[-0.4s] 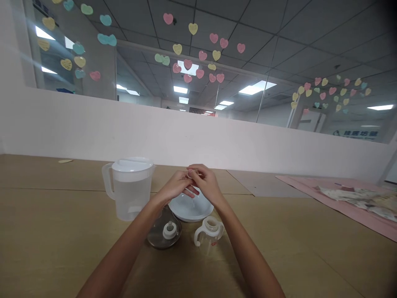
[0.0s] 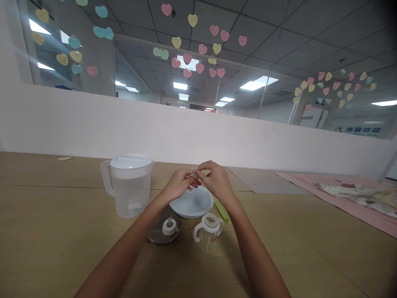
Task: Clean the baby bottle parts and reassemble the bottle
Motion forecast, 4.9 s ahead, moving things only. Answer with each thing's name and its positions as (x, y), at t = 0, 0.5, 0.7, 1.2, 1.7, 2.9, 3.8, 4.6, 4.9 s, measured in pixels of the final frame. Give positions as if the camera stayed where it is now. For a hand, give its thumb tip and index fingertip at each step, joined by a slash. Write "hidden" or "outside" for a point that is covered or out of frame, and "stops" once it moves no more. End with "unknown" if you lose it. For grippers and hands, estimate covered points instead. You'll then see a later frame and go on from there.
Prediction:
clear silicone bottle nipple: (194, 174) (196, 174) (199, 175) (210, 179) (201, 173) (187, 171) (190, 180) (199, 172) (203, 169)
thin wire cleaning brush: hidden (201, 164) (206, 167) (222, 178) (197, 173) (193, 192) (190, 202) stops
left hand: (199, 178)/(202, 180) (200, 177)/(203, 180) (196, 178)/(199, 184) (213, 181)/(213, 193) (202, 177)/(202, 188) (190, 176)/(183, 186) (183, 204)/(169, 206) (192, 207)/(188, 205) (220, 231)/(216, 223)
right hand: (197, 171)/(195, 173) (204, 161)/(200, 162) (195, 166)/(192, 174) (245, 170)/(225, 179) (218, 168)/(208, 172) (204, 176)/(203, 179) (190, 185)/(189, 184) (192, 197)/(190, 196) (201, 173)/(208, 171)

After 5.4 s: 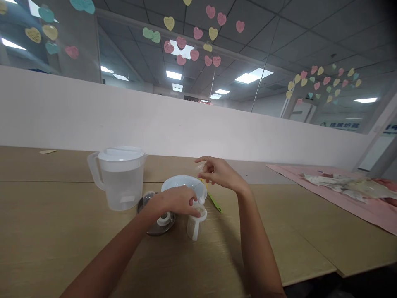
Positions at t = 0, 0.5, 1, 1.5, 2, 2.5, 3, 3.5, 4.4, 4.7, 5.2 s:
clear silicone bottle nipple: (200, 168) (197, 174) (194, 175) (186, 191) (189, 182) (193, 173) (197, 164) (190, 172) hidden hidden hidden
baby bottle with white handles: (195, 223) (188, 220) (186, 221) (186, 221) (186, 221) (186, 221) (186, 221) (186, 221) (186, 221) (186, 223) (190, 221)
white screw collar ring: (163, 219) (163, 219) (163, 219) (161, 214) (177, 174) (193, 165) (200, 163) (191, 173) (190, 206) stops
left hand: (200, 215)/(192, 211) (188, 214)/(194, 204) (163, 212)/(162, 207) (160, 210)/(161, 208) (171, 177)/(168, 182) (183, 164)/(182, 167) (179, 171)/(186, 171) (183, 171)/(182, 175) (175, 204)/(179, 196) (178, 213)/(176, 209) (188, 221)/(187, 210)
right hand: (200, 176)/(194, 166) (197, 182)/(192, 178) (193, 182)/(191, 176) (188, 200)/(183, 192) (177, 199)/(175, 172) (181, 171)/(188, 163) (188, 172)/(194, 161) (183, 180)/(191, 177) (183, 208)/(187, 199) (193, 206)/(190, 196) (199, 198)/(190, 203)

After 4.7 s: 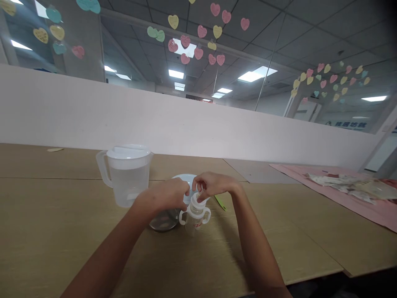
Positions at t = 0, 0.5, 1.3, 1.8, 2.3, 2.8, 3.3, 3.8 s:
white screw collar ring: (198, 202) (198, 203) (201, 209) (200, 209) (195, 209) (193, 209) (193, 210) (195, 205)
left hand: (185, 209)/(184, 206) (195, 218)/(193, 207) (193, 220)/(197, 207) (191, 220)/(200, 209) (193, 222)/(198, 198) (194, 224)/(186, 191) stops
right hand: (199, 203)/(196, 194) (205, 196)/(197, 200) (208, 198)/(197, 203) (209, 197)/(189, 205) (202, 202)/(189, 198) (199, 204)/(199, 195) (201, 213)/(199, 204) (194, 209)/(196, 193)

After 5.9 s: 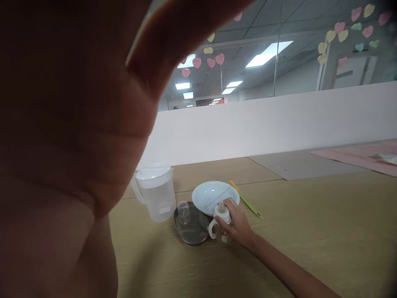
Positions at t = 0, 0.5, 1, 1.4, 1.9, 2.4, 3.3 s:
clear plastic bottle cap: (184, 212) (184, 212) (193, 207) (203, 202) (220, 210) stops
right hand: (219, 217)/(219, 211) (217, 217)/(220, 213) (217, 217)/(219, 207) (217, 217)/(223, 197) stops

